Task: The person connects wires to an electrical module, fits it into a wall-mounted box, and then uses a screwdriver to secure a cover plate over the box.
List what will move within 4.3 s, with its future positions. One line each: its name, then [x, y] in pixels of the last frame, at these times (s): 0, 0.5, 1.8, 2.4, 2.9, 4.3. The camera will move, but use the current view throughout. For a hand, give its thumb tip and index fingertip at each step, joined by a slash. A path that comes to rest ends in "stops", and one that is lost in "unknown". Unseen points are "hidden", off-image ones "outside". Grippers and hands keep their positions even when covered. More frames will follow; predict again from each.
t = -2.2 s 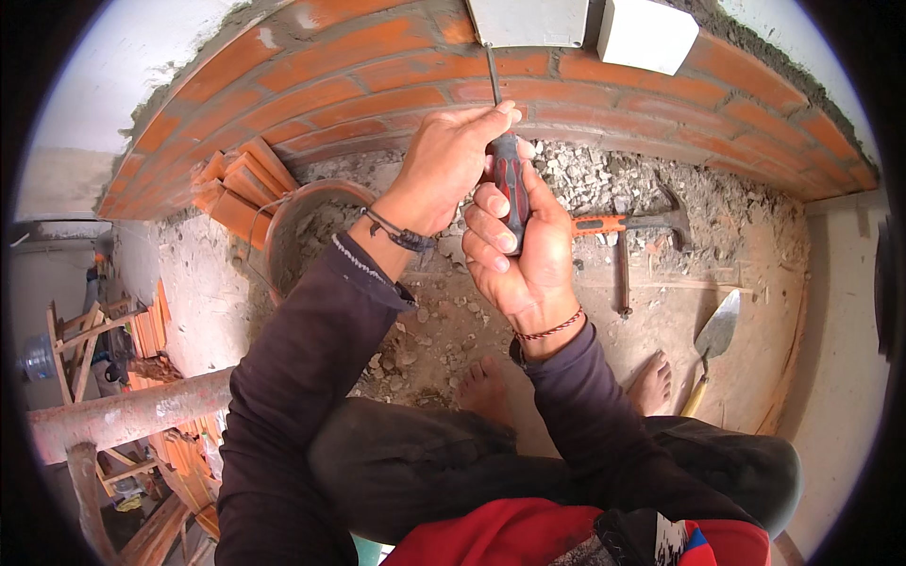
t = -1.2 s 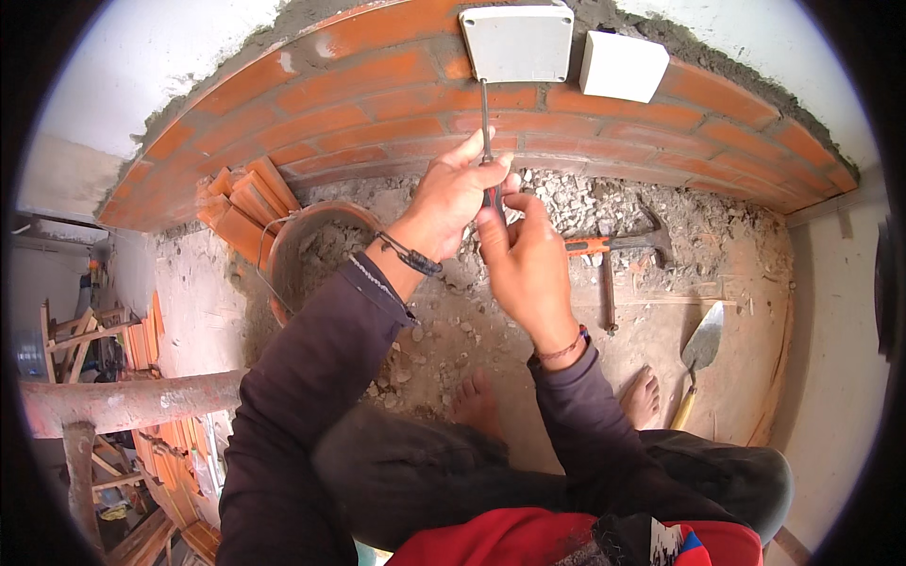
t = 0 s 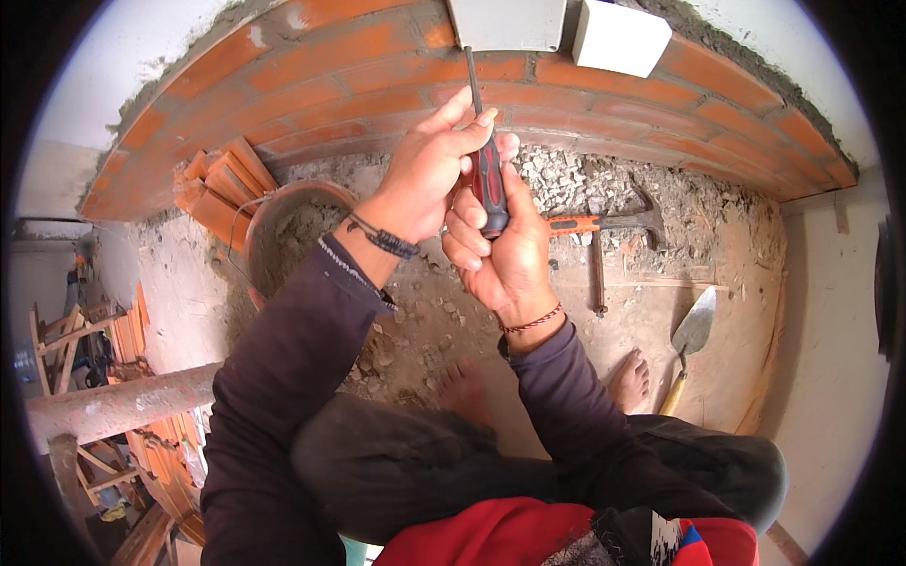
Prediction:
left hand: [487, 121]/[475, 98] [489, 119]/[470, 104] [483, 118]/[465, 100] [483, 104]/[461, 92] [487, 117]/[460, 90] [507, 151]/[499, 121]
right hand: [510, 165]/[472, 168] [495, 160]/[463, 172] [501, 161]/[459, 173] [475, 162]/[472, 157] [480, 162]/[456, 166] [493, 177]/[467, 194]

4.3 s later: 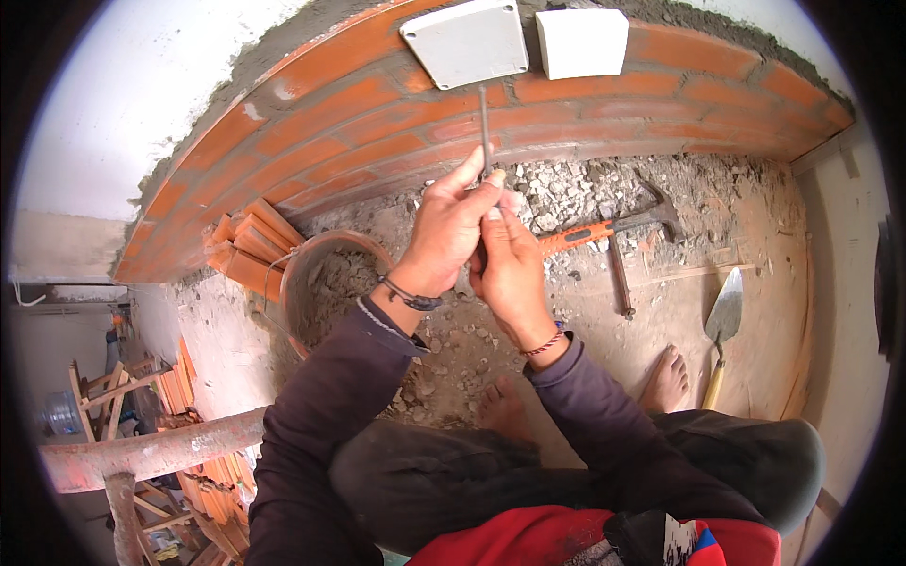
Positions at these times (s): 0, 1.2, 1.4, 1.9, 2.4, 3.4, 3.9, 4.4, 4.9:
red and black screwdriver: [488, 170] [535, 156] [540, 154] [542, 154] [534, 153] [546, 130] [548, 113] [549, 108] [552, 103]
left hand: [499, 179]/[490, 149] [545, 140]/[526, 120] [551, 145]/[531, 121] [552, 144]/[533, 118] [541, 143]/[521, 117] [554, 123]/[536, 82] [553, 98]/[536, 63] [561, 84]/[560, 58] [558, 76]/[554, 45]
right hand: [492, 205]/[473, 225] [546, 174]/[528, 191] [547, 180]/[527, 189] [555, 179]/[531, 197] [537, 188]/[526, 188] [559, 181]/[550, 168] [565, 153]/[545, 167] [567, 143]/[537, 159] [562, 140]/[569, 128]

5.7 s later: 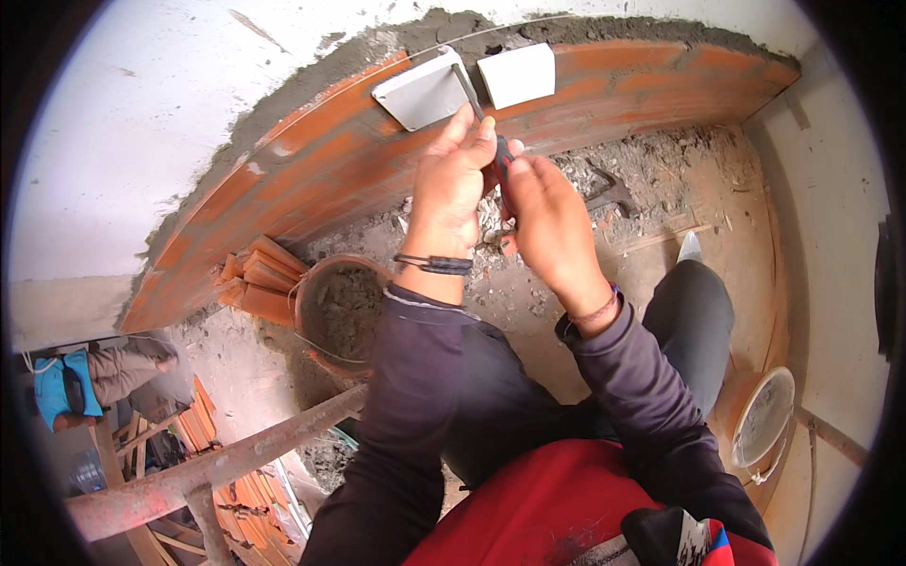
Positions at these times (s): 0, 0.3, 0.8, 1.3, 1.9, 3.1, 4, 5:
red and black screwdriver: [493, 139] [499, 146] [500, 144] [446, 168] [414, 178] [418, 181] [456, 191] [446, 193]
left hand: [488, 130]/[463, 113] [492, 127]/[489, 105] [493, 124]/[490, 100] [446, 149]/[436, 136] [413, 148]/[412, 133] [417, 156]/[412, 131] [458, 187]/[448, 180] [445, 185]/[436, 166]
right hand: [502, 174]/[506, 166] [523, 162]/[499, 177] [522, 162]/[495, 183] [462, 208]/[463, 207] [426, 196]/[414, 224] [437, 188]/[415, 215] [462, 214]/[458, 228] [448, 211]/[451, 228]

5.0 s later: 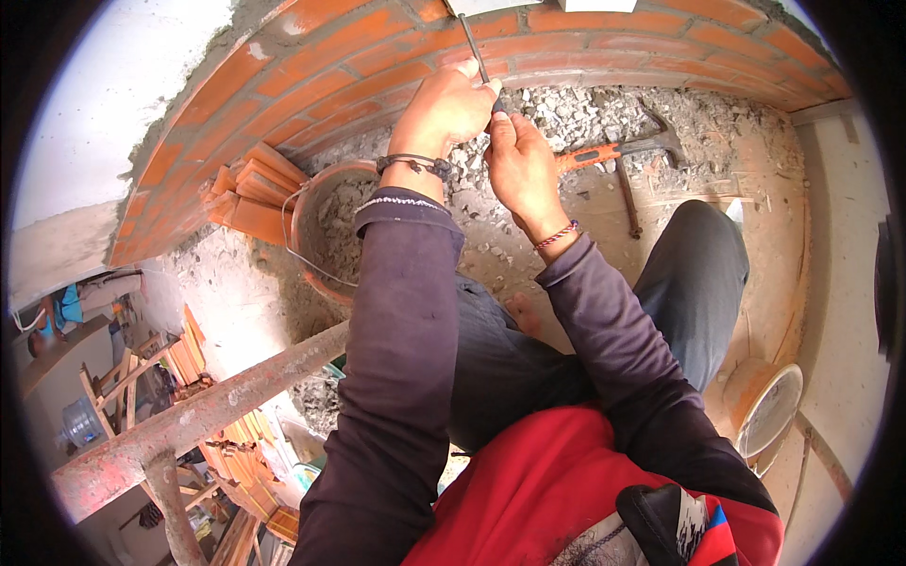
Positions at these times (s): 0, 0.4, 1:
left hand: [493, 87]/[481, 69] [493, 86]/[472, 69] [486, 94]/[463, 64]
right hand: [495, 114]/[493, 137] [498, 108]/[478, 130] [489, 111]/[467, 127]

